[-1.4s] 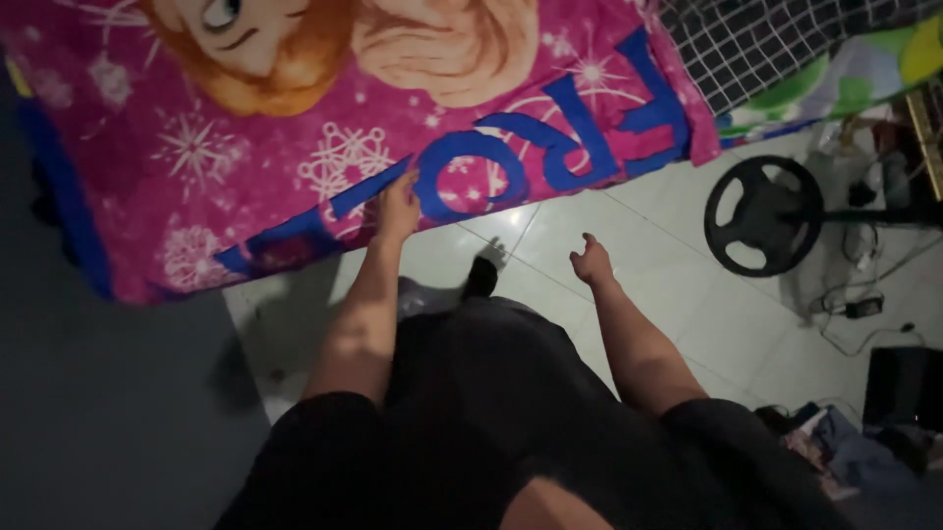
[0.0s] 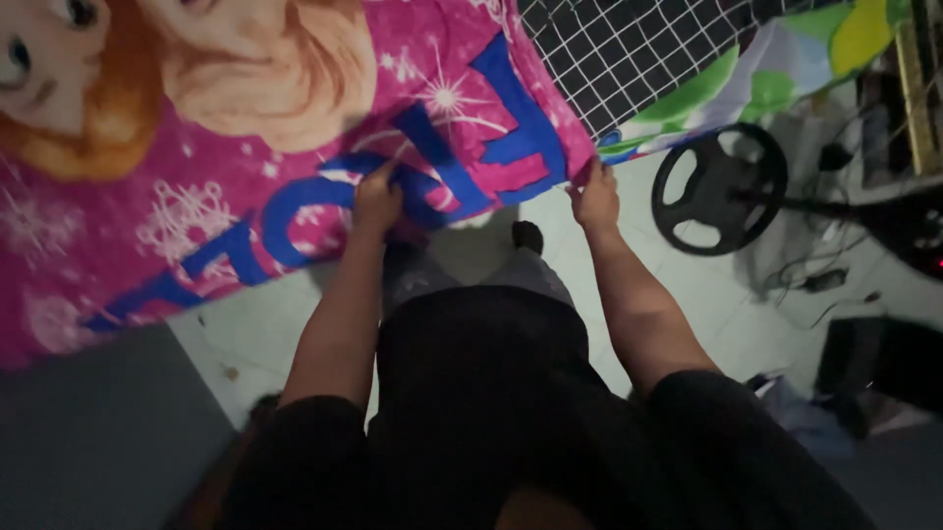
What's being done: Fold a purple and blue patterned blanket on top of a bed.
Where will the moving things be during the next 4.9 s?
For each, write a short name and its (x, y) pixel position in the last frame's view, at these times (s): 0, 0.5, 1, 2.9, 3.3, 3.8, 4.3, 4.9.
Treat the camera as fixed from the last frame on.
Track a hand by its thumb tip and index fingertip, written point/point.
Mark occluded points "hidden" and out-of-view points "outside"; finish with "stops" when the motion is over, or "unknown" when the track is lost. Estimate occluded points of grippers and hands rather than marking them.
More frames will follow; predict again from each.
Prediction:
pink, purple and blue Frozen blanket: (280, 147) (303, 158) (348, 147) (266, 165) (266, 165) (275, 120) (265, 109) (232, 96)
left hand: (397, 184)/(398, 160) (442, 207)/(438, 190) (433, 202)/(422, 194) (394, 267)/(384, 254) (345, 236)/(342, 238) (316, 193)/(323, 195) (317, 166)/(325, 180) (303, 217)/(310, 228)
right hand: (566, 187)/(596, 155) (547, 155)/(573, 121) (633, 85)/(618, 94) (573, 194)/(576, 182) (506, 164)/(504, 157) (438, 138)/(443, 134) (448, 107)/(449, 106) (463, 103)/(469, 101)

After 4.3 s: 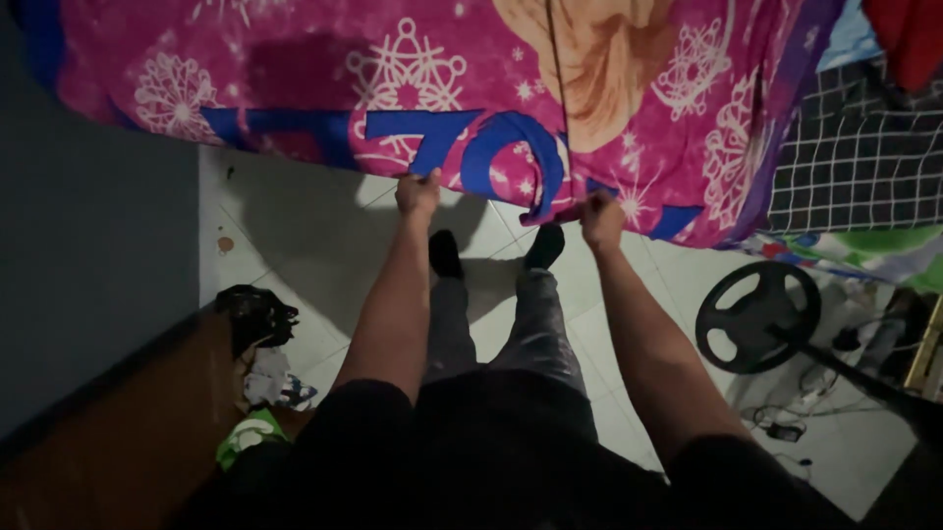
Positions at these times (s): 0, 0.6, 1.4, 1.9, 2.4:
pink, purple and blue Frozen blanket: (435, 103) (423, 82) outside outside outside
left hand: (435, 168)/(432, 181) (397, 205)/(395, 216) (404, 105)/(406, 117) outside outside
right hand: (585, 198)/(585, 196) (600, 203)/(604, 203) (649, 163)/(653, 165) (663, 86)/(682, 76) outside

